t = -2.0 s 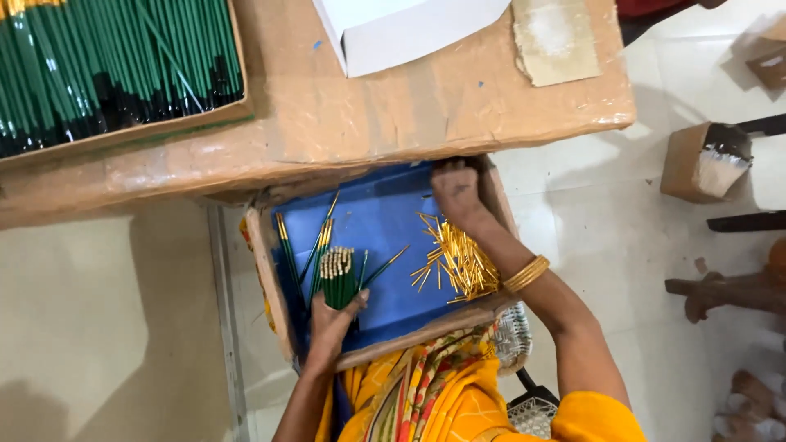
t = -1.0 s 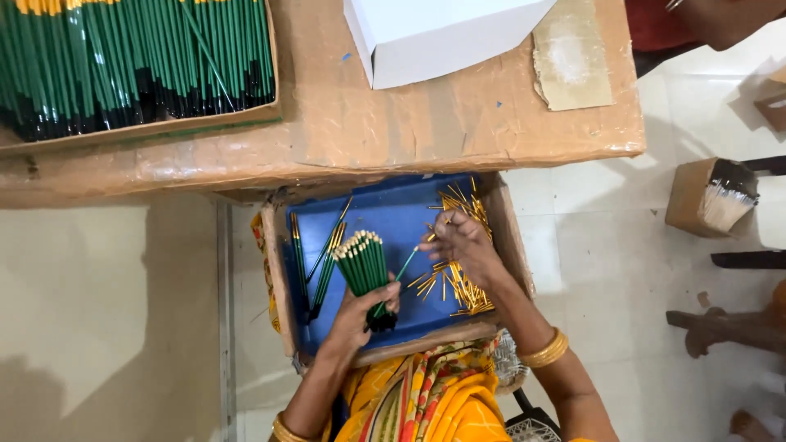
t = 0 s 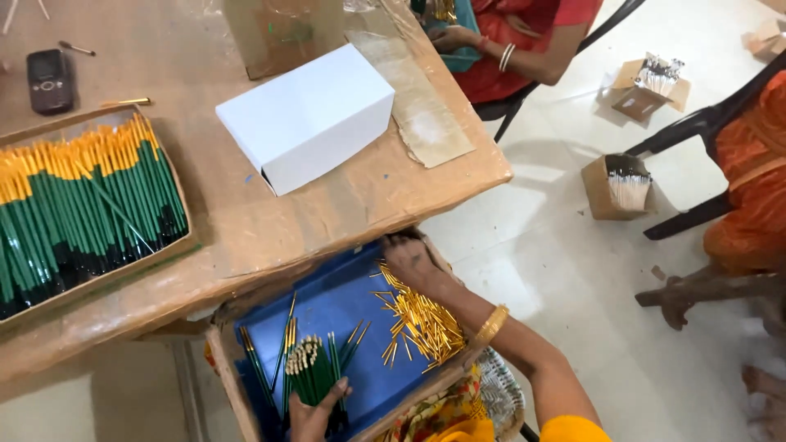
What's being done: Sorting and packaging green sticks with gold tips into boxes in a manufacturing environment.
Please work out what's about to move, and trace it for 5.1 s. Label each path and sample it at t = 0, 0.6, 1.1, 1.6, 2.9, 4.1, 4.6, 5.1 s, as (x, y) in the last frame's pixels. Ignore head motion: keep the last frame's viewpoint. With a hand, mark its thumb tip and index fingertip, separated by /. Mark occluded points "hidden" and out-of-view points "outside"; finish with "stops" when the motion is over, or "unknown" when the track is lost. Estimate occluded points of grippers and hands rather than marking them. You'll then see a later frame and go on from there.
bundle of green sticks: (312, 374) (335, 332) (340, 350) (311, 353) (313, 350) hidden hidden (330, 363)
green stick: (334, 362) (369, 318) hidden hidden hidden hidden hidden hidden
left hand: (343, 381)/(336, 375) (364, 338)/(358, 332) (352, 354)/(337, 346) (342, 365)/(334, 357) (347, 358)/(342, 348) unknown
right hand: (390, 253)/(388, 242) (386, 275)/(382, 280) (382, 276)/(384, 280) (386, 258)/(387, 249) (370, 298)/(373, 299) (339, 287)/(341, 277) (396, 262)/(401, 259) (405, 262)/(400, 254)

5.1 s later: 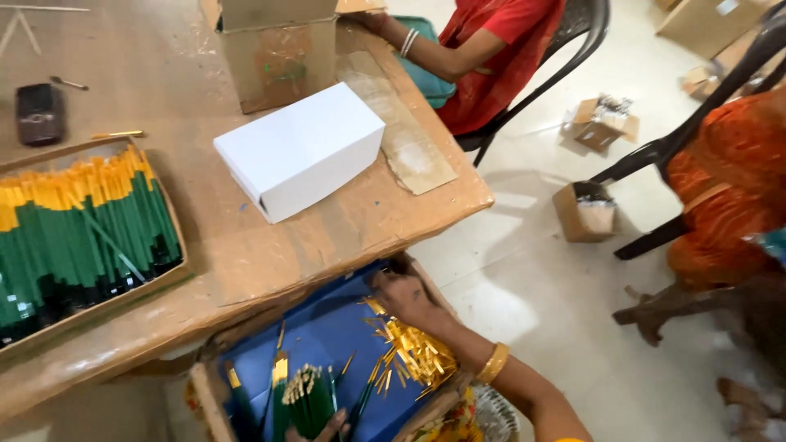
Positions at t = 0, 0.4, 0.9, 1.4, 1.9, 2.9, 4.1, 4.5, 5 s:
bundle of green sticks: (309, 401) (282, 394) (299, 398) (316, 398) (295, 403) (317, 399) (297, 398) (291, 388) (304, 376)
green stick: (333, 393) (320, 376) (336, 380) hidden hidden hidden hidden hidden hidden
left hand: (342, 413)/(326, 394) (319, 404)/(314, 391) (331, 401)/(330, 392) (332, 407)/(309, 394) (324, 411)/(315, 410) (329, 401)/(313, 394) (323, 408)/(317, 404) (321, 385)/(317, 379) (330, 382)/(330, 379)
right hand: (381, 289)/(375, 282) (354, 318)/(355, 318) (349, 333)/(351, 336) (378, 304)/(368, 310) (372, 279)/(371, 277) (346, 341)/(344, 340) (367, 293)/(375, 295) (360, 287)/(359, 286) (350, 315)/(352, 320)

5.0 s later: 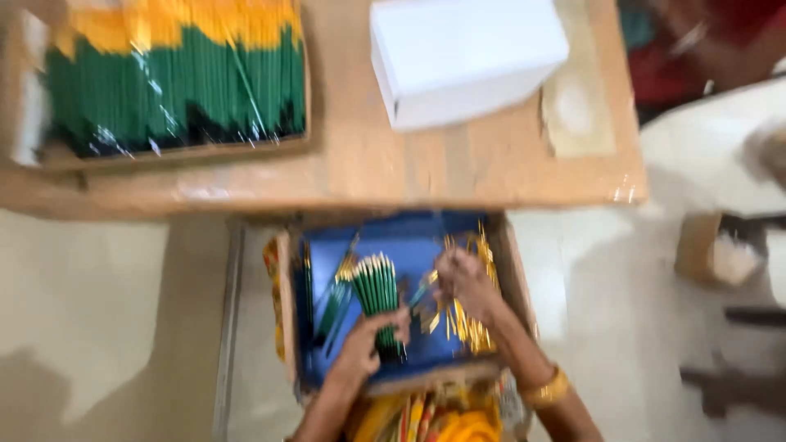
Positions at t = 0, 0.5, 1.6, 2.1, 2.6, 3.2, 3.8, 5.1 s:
bundle of green sticks: (379, 298) (365, 311) (380, 314) (370, 327) (372, 305) (378, 300) (370, 328) (354, 323)
green stick: hidden hidden hidden hidden (411, 296) (417, 296) (399, 314) hidden
gold metal tip: hidden hidden hidden hidden (437, 257) (437, 272) (417, 293) hidden
left hand: (401, 315)/(401, 313) (380, 330)/(369, 320) (404, 325)/(404, 319) (387, 340)/(375, 331) (400, 318)/(398, 309) (402, 312)/(402, 310) (386, 340)/(373, 327) (376, 339)/(370, 333)
right hand: (440, 265)/(440, 271) (434, 258)/(435, 248) (444, 276)/(443, 279) (450, 257)/(452, 254) (449, 253)/(448, 253) (448, 259)/(445, 265) (443, 258)/(449, 252) (443, 260)/(442, 250)

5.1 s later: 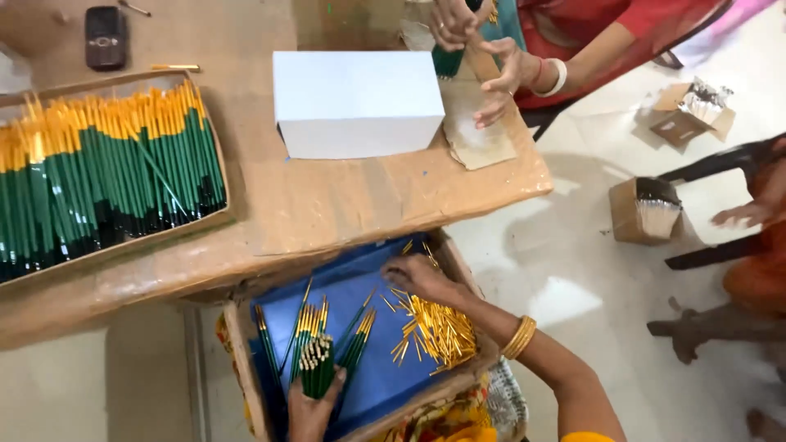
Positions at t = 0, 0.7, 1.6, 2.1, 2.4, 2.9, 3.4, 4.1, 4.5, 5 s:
bundle of green sticks: (317, 366) (291, 364) (361, 374) (292, 372) (309, 353) (321, 352) (329, 356) (338, 366) (311, 352) (324, 351)
green stick: hidden hidden hidden hidden hidden hidden hidden hidden (346, 343) (364, 340)
gold metal tip: hidden hidden hidden hidden hidden hidden hidden hidden (392, 291) (376, 317)
left hand: (342, 376)/(336, 371) (322, 366)/(316, 365) (351, 386)/(343, 358) (318, 379)/(313, 378) (338, 365)/(333, 352) (350, 362)/(351, 354) (358, 359)/(352, 352) (336, 388)/(324, 366) (341, 361)/(336, 350) (354, 357)/(350, 352)
right hand: (388, 279)/(385, 270) (400, 261)/(399, 257) (373, 316)/(374, 320) (385, 300)/(374, 289) (373, 293)/(370, 287) (378, 301)/(378, 303) (375, 307)/(378, 309) (407, 343)/(394, 337) (387, 296)/(388, 291) (377, 306)/(379, 308)

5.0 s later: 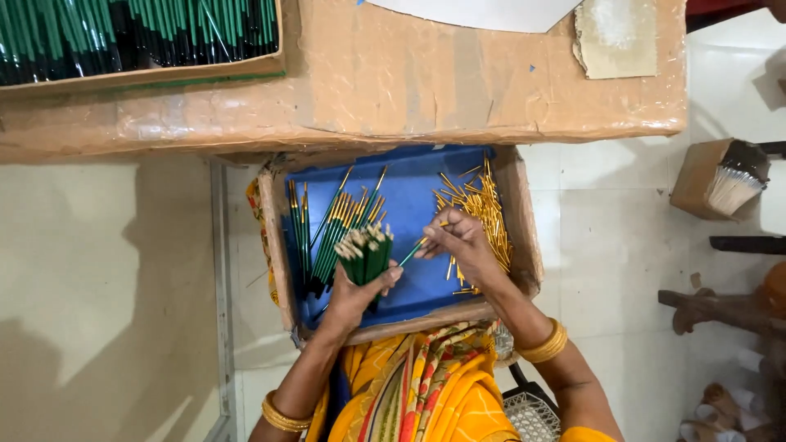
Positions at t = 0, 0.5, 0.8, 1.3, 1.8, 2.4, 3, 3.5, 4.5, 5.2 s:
bundle of green sticks: (366, 257) (350, 265) (345, 261) (368, 260) (391, 275) (348, 257) (354, 262) (353, 275) (385, 284) (348, 268)
green stick: (408, 257) (388, 257) (388, 257) hidden hidden hidden hidden hidden hidden hidden
green stick: hidden hidden (367, 259) (406, 261) hidden hidden hidden hidden hidden hidden
gold metal tip: (426, 238) (402, 236) (402, 236) hidden hidden hidden hidden hidden hidden hidden
left hand: (396, 272)/(391, 265) (371, 281)/(364, 273) (372, 277)/(366, 273) (398, 272)/(397, 265) (386, 287)/(381, 265) (376, 271)/(376, 263) (387, 274)/(385, 267) (369, 286)/(360, 269) (386, 283)/(382, 267) (379, 276)/(380, 268)
right hand: (432, 227)/(433, 230) (446, 222)/(444, 205) (448, 192)/(454, 191) (432, 226)/(432, 231) (420, 237)/(419, 241) (425, 218)/(424, 217) (426, 225)/(429, 227) (446, 200)/(445, 193) (414, 228)/(415, 234) (423, 211)/(422, 209)

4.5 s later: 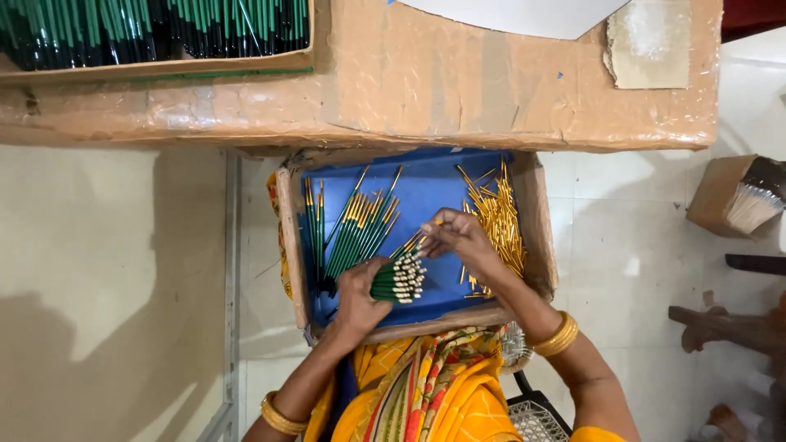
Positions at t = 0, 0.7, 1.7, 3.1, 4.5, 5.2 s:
bundle of green sticks: (397, 281) (360, 264) (361, 258) (361, 264) (373, 261) (378, 261)
left hand: (398, 280)/(394, 264) (390, 274)/(391, 265) (383, 274)/(375, 269) (390, 275)/(388, 257) (404, 273)/(403, 264) (407, 273)/(408, 267)
right hand: (428, 227)/(427, 233) (437, 210)/(436, 208) (459, 214)/(461, 202) (448, 212)/(453, 210) (453, 221)/(450, 223) (446, 231)/(446, 235)

